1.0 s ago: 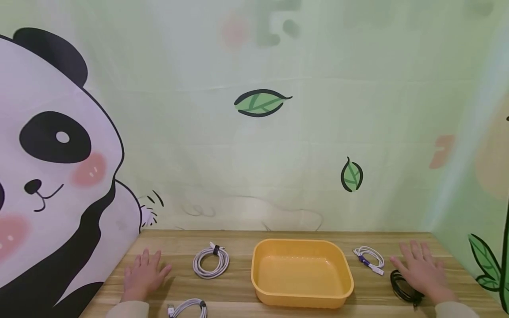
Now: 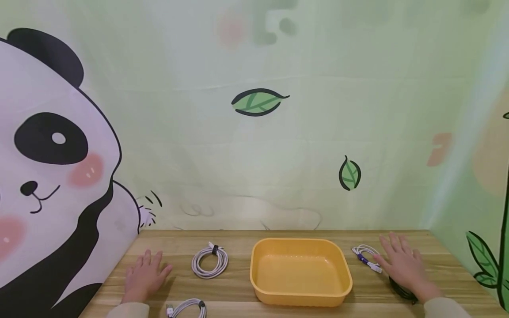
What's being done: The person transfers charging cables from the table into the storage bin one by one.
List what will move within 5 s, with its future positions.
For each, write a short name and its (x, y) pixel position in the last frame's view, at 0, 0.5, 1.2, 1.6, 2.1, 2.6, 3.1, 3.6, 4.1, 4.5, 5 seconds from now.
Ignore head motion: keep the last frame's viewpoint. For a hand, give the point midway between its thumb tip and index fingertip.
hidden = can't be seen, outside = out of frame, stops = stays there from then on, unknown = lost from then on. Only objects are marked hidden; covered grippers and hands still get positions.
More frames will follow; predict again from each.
left hand: (172, 250) (174, 249) (179, 249) (181, 249) (181, 250) (182, 251) (185, 247) (187, 245) (189, 245) (193, 246) (196, 249)
right hand: (364, 238) (355, 236) (347, 237) (343, 239) (340, 241) (339, 242) (337, 243) (335, 245) (335, 248) stops

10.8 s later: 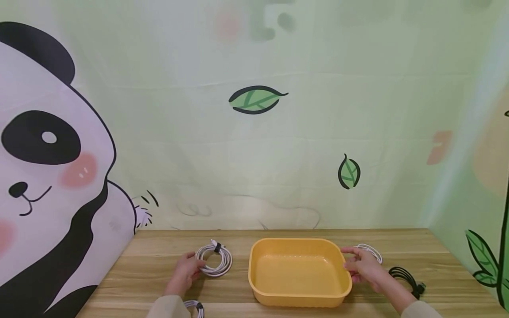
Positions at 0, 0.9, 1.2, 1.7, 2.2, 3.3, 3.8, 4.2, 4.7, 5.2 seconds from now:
large coiled white cable with black strap: (213, 260) (214, 259) (215, 260) (216, 258) (219, 257) (229, 252) (234, 251) (239, 252) (244, 253) (250, 255)
left hand: (202, 251) (203, 249) (204, 249) (206, 247) (208, 245) (216, 240) (221, 239) (226, 240) (231, 240) (236, 241)

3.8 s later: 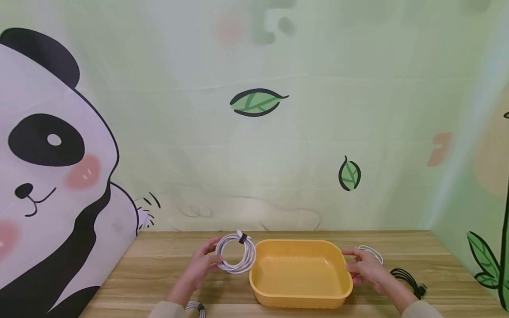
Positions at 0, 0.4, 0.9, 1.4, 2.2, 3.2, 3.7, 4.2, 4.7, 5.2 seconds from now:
large coiled white cable with black strap: (235, 253) (240, 254) (245, 254) (251, 256) (262, 259) (268, 261) (270, 260) (273, 260) (278, 262) (277, 263)
left hand: (223, 240) (227, 241) (232, 241) (237, 242) (248, 245) (254, 245) (255, 244) (259, 244) (262, 245) (262, 246)

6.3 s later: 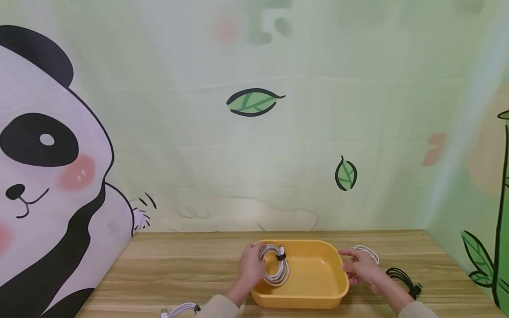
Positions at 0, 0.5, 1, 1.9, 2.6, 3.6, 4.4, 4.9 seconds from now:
left hand: (261, 246) (260, 244) (260, 247) (257, 247) (255, 246) (257, 247) (251, 254) (242, 262)

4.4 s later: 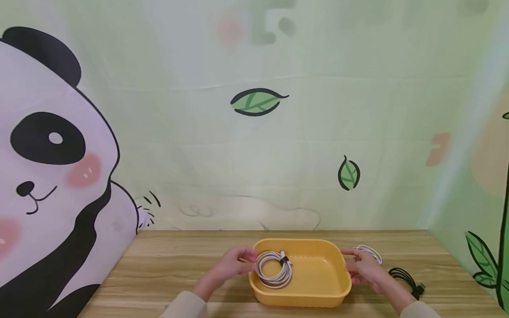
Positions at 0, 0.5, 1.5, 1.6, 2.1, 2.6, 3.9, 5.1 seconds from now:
small coiled white cable with dark strap: (188, 310) (188, 310) (188, 310) (188, 310) (188, 310) (188, 310) (197, 314) (210, 315)
left hand: (254, 252) (245, 260) (221, 279) (218, 281) (209, 285) (204, 289) (204, 295) (210, 293)

